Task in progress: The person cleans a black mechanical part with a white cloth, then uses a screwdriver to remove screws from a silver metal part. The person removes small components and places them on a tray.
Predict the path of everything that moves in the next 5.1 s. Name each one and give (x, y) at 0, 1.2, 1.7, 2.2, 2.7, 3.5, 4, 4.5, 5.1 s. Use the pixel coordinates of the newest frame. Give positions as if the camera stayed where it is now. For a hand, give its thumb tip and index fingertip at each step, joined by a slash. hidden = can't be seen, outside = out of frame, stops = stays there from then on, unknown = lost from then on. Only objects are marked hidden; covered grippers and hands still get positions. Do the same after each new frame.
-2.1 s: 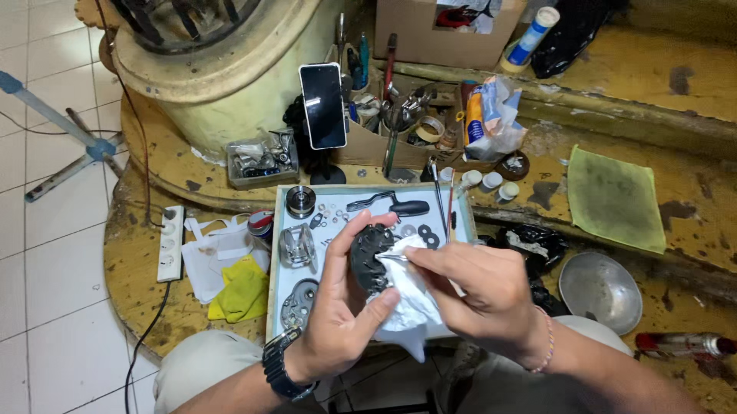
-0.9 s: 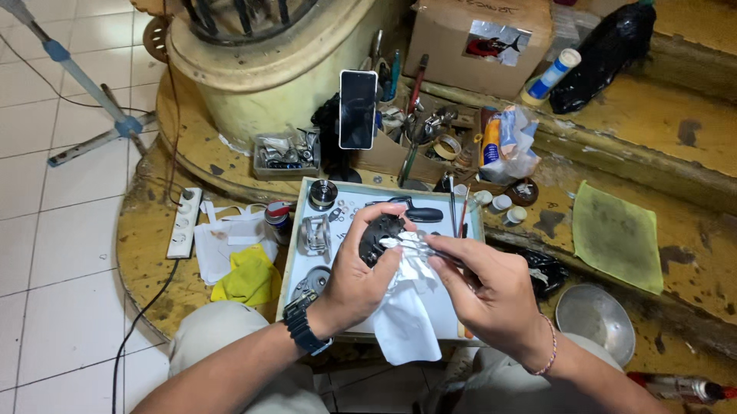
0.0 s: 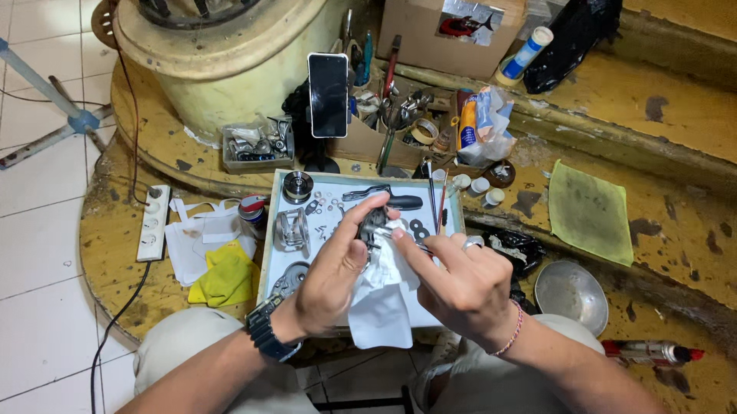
black round reel side plate: (373, 228) (380, 235) (352, 215) (374, 235) (385, 239) (355, 233) (367, 265) (370, 270) (391, 246)
white cleaning cloth: (381, 290) (405, 251) (409, 242) (401, 240) (405, 253) (416, 292) (406, 270) (396, 253) (430, 221)
metal tweezers: (412, 241) hidden (420, 230) hidden hidden (438, 231) hidden hidden (409, 261)
left hand: (361, 244)/(385, 197) (373, 249)/(385, 201) (321, 203)/(375, 206) (358, 220)/(379, 195) (390, 260)/(390, 204) (328, 211)/(356, 188) (358, 219)/(391, 239) (377, 228)/(389, 248) (398, 272)/(392, 210)
right hand: (428, 252)/(396, 233) (431, 259)/(403, 248) (434, 238)/(423, 228) (430, 242)/(404, 234) (425, 255)/(408, 253) (454, 241)/(442, 237) (425, 253)/(409, 259) (411, 257)/(400, 263) (421, 263)/(408, 268)

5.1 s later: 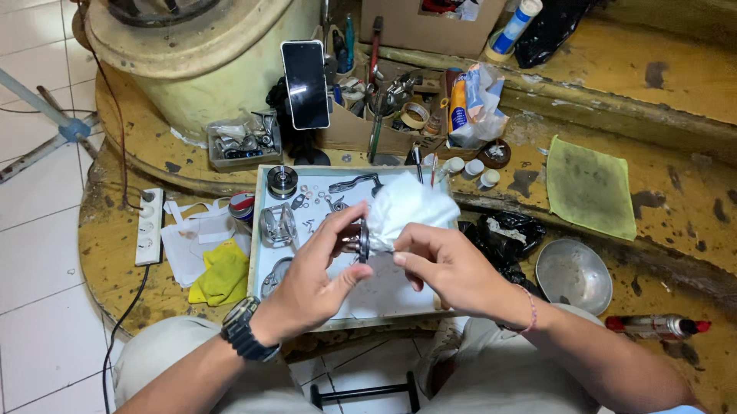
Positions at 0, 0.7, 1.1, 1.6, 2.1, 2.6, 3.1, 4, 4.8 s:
black round reel side plate: (363, 239) (332, 238) (335, 244) (355, 262) (356, 272) (369, 270) (335, 233) (334, 243) (339, 249)
white cleaning cloth: (409, 209) (375, 274) (396, 245) (396, 284) (387, 284) (390, 298) (366, 283) (369, 273) (443, 285)
metal tweezers: (389, 252) (408, 241) (417, 236) (409, 247) (402, 258) (395, 268) (407, 231) hidden (397, 277)
left hand: (370, 266)/(363, 202) (333, 262)/(342, 209) (286, 214)/(352, 201) (335, 238)/(385, 229) (351, 239)/(370, 281) (381, 300)/(384, 227) (361, 249)/(339, 201) (350, 253)/(334, 207) (301, 242)/(349, 207)
right hand: (401, 254)/(388, 259) (416, 247)/(408, 251) (425, 237)/(412, 237) (417, 257)/(407, 248) (385, 259)/(388, 261) (402, 274)/(390, 275) (408, 237)/(397, 230) (380, 274)/(368, 263) (423, 242)/(443, 234)

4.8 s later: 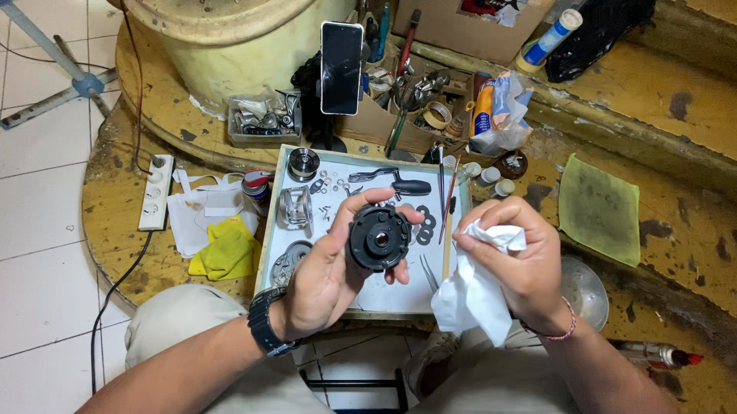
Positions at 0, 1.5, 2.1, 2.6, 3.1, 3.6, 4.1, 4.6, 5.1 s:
black round reel side plate: (379, 238) (416, 249) (413, 244) (405, 239) (405, 234) (399, 233) (381, 224) (381, 229) (374, 229)
white cleaning cloth: (477, 287) (441, 277) (431, 258) (474, 282) (422, 302) (432, 288) (413, 260) (445, 255) (424, 261)
left hand: (345, 226)/(391, 196) (415, 287)/(421, 219) (421, 276)/(417, 209) (414, 275)/(409, 206) (413, 269)/(409, 212) (387, 231)/(402, 213) (361, 223)/(382, 197) (350, 232)/(378, 202) (350, 210)/(378, 200)
right hand: (459, 242)/(482, 236) (422, 262)/(425, 245) (447, 261)/(425, 233) (478, 234)/(465, 241) (435, 275)/(406, 260) (435, 254)/(429, 235) (425, 264)/(414, 246) (464, 242)/(453, 236) (444, 283)/(431, 259)

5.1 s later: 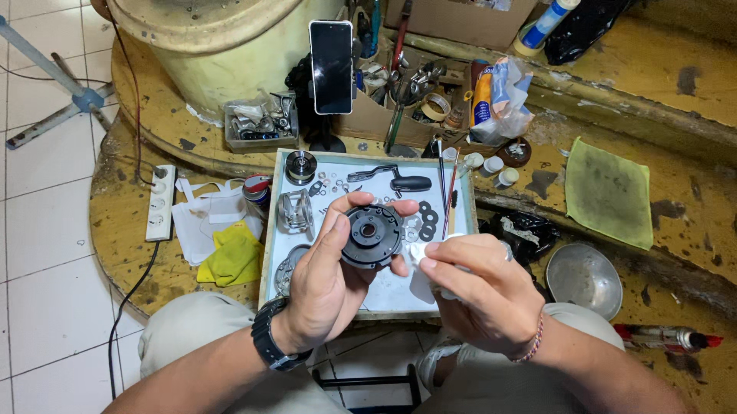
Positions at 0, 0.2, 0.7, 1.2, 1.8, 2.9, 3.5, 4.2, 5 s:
black round reel side plate: (370, 236) (373, 239) (391, 250) (389, 253) (393, 268) (391, 276) (382, 287) (377, 290) (376, 272)
white cleaning cloth: (421, 267) (422, 261) (475, 244) (421, 263) (417, 279) (430, 255) (397, 281) (411, 276) (433, 242)
left hand: (343, 219)/(372, 206) (352, 222)/(372, 207) (371, 241)/(395, 216) (395, 264)/(404, 231) (386, 277)/(397, 254) (342, 232)/(407, 248) (360, 225)/(405, 276) (345, 226)/(398, 272) (337, 205)/(398, 262)
right hand: (443, 288)/(428, 264) (441, 286)/(426, 266) (497, 237)/(480, 218) (440, 262)/(425, 247) (433, 279)/(436, 268) (461, 253)/(436, 247) (401, 305)/(394, 277) (421, 288)/(393, 275) (436, 251)/(426, 244)

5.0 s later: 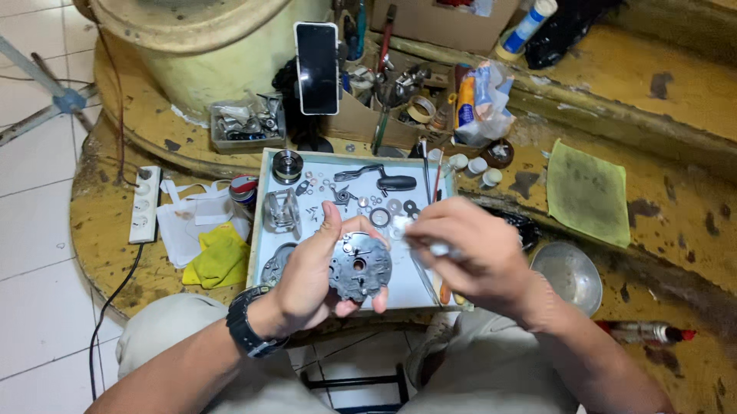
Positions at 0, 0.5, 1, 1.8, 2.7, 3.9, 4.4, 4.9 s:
black round reel side plate: (359, 266) (355, 267) (352, 258) (357, 275) (395, 323) (358, 255) (365, 271) (374, 280)
white cleaning cloth: (415, 236) (377, 269) (364, 277) (374, 298) (476, 237) hidden hidden hidden
metal tweezers: (424, 279) (424, 279) (424, 279) (424, 279) (424, 279) (429, 286) (443, 208) (418, 271)
left hand: (322, 201)/(382, 256) (315, 198)/(388, 244) (320, 214)/(375, 237) (322, 284)/(380, 252) (355, 333)/(393, 287) (326, 256)/(373, 212) (327, 274)/(387, 216) (335, 271)/(401, 228)
right hand: (418, 244)/(408, 238) (405, 277)/(386, 278) (380, 291)/(369, 274) (411, 312)/(377, 297) (468, 223)/(452, 220) (417, 282)/(430, 270) (457, 224)/(441, 204) (442, 280)/(422, 265)

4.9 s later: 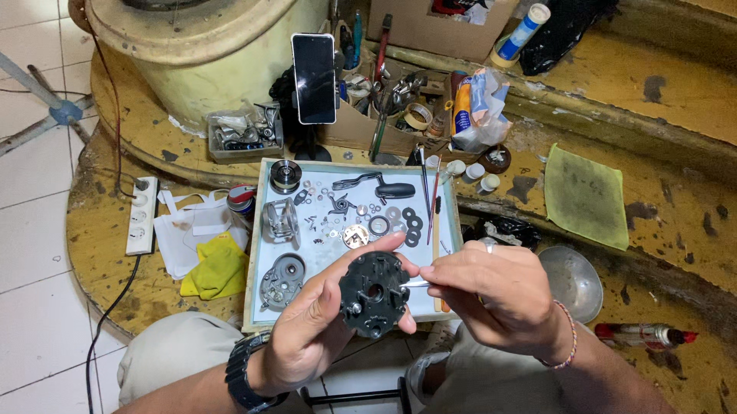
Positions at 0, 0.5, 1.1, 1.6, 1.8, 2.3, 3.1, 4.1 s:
black round reel side plate: (374, 293) (373, 296) (375, 299) (377, 291) (379, 295) (380, 299) (375, 304) (365, 322)
metal tweezers: (419, 283) (411, 287) (410, 290) (409, 292) (407, 295) hidden hidden hidden
left hand: (335, 285)/(400, 238) (334, 283)/(399, 242) (334, 298)/(398, 253) (347, 280)/(400, 251) (352, 275)/(406, 260) (356, 274)/(410, 269) (338, 260)/(410, 258) (345, 253)/(413, 293)
right hand: (443, 291)/(423, 276) (426, 294)/(417, 278) (459, 260)/(433, 242) (435, 302)/(411, 279) (441, 305)/(411, 288) (417, 305)/(410, 288) (455, 256)/(444, 248) (418, 250)/(418, 253)

